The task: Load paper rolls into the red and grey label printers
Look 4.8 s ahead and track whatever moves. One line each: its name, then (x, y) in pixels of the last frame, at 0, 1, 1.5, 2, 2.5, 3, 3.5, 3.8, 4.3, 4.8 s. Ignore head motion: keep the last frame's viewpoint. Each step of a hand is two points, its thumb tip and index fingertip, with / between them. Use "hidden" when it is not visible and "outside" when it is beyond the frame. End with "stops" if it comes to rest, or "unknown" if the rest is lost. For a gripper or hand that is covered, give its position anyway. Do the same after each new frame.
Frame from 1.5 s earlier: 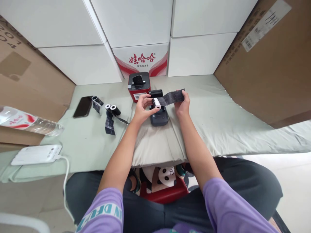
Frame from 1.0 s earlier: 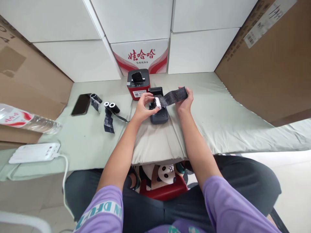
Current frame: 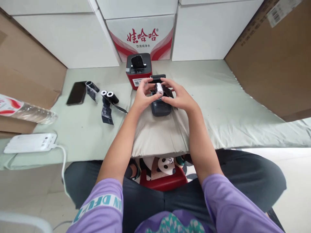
thin white paper roll with dark strip: (159, 89) (161, 88) (161, 88) (161, 90) (157, 92) (157, 93) (159, 93) (160, 93) (160, 97) hidden
left hand: (161, 96)/(154, 80) (163, 98)/(156, 81) (160, 95)/(157, 81) (143, 83)/(149, 86) (141, 82)/(148, 87) (142, 82)/(149, 89) (145, 82)/(152, 90) (149, 84)/(155, 92) (153, 88)/(158, 96) (145, 85)/(150, 90)
right hand: (160, 100)/(159, 82) (160, 93)/(162, 78) (159, 91)/(163, 80) (157, 92)/(161, 90) (154, 94)/(160, 90) (156, 96)/(157, 94) (165, 95)/(159, 92) (164, 95)/(160, 93) (165, 83)/(164, 83) (167, 80)/(164, 84)

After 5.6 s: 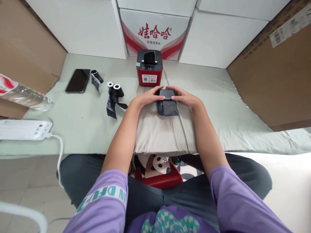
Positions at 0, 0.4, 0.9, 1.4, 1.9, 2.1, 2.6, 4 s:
left hand: (164, 99)/(166, 88) (161, 100)/(166, 85) (161, 97)/(167, 85) (165, 91)/(167, 88) (160, 93)/(166, 89) (159, 96)/(167, 89) (165, 98)/(168, 88) (162, 93)/(166, 87)
right hand: (169, 98)/(165, 89) (169, 99)/(165, 89) (177, 86)/(174, 84) (179, 84)/(176, 84) stops

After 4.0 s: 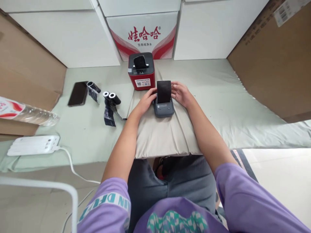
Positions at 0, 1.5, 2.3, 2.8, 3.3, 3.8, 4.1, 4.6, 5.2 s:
thin white paper roll with dark strip: hidden hidden hidden hidden (163, 98) (164, 99) (164, 99) (89, 66) (97, 100)
left hand: (157, 95)/(161, 88) (153, 103)/(161, 88) (154, 102)/(158, 85) (156, 97)/(157, 87) (158, 92)/(157, 95) (158, 99)/(162, 97) (159, 101)/(161, 97) (92, 63)/(81, 64) (96, 101)/(95, 95)

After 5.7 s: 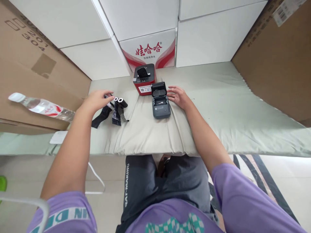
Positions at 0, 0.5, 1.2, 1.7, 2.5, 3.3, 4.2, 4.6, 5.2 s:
black paper roll with white core: (123, 103) (123, 103) (123, 103) (123, 103) (123, 103) (149, 87) (156, 97) (161, 99) (162, 103)
left hand: (113, 97)/(113, 93) (122, 102)/(125, 98) (127, 95)/(128, 85) (134, 87)/(135, 78) (134, 88)/(135, 79) (144, 83)/(149, 83) (156, 103)/(156, 96) (161, 102)/(158, 101) (148, 89)/(152, 98)
right hand: (171, 90)/(170, 87) (170, 89)/(170, 88) (171, 89)/(171, 87) (171, 89)/(170, 87) (163, 92)/(162, 90) (164, 91)/(163, 89) (164, 91)/(163, 89) (164, 91)/(163, 89) (165, 89)/(165, 92)

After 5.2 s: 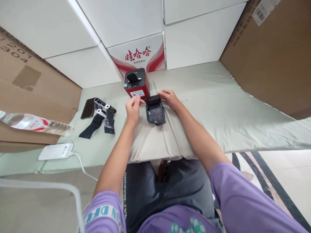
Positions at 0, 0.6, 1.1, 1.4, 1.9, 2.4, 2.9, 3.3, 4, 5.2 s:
grey label printer: (155, 111) (155, 112) (156, 111) (156, 111) (156, 112) (156, 112) (156, 110) (157, 110) (155, 111) (164, 92)
left hand: (138, 94)/(144, 103) (151, 107)/(149, 100) (151, 107)/(149, 100) (151, 108)/(148, 100) (150, 109)/(149, 100) (149, 108)/(148, 103) (144, 113)/(149, 110) (145, 115)/(149, 110) (148, 108)/(148, 104) (140, 109)/(142, 104)
right hand: (157, 92)/(158, 95) (152, 105)/(150, 101) (152, 105)/(151, 101) (152, 106)/(151, 100) (152, 106)/(150, 100) (152, 105)/(151, 100) (152, 102)/(151, 99) (154, 98)/(152, 97) (151, 105)/(150, 99) (157, 96)/(175, 78)

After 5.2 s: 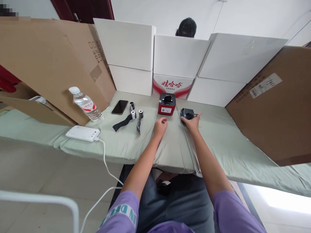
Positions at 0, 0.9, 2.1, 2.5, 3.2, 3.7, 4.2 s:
red label printer: (167, 104) (172, 124) stops
left hand: (165, 123)/(167, 119) (167, 128)/(166, 125) (162, 138)/(163, 126) (159, 134)/(163, 121) (160, 131)/(163, 118) (159, 125)/(162, 118) (169, 127)/(170, 126)
right hand: (182, 117)/(197, 110) (175, 134)/(180, 123) (185, 137)/(185, 133) stops

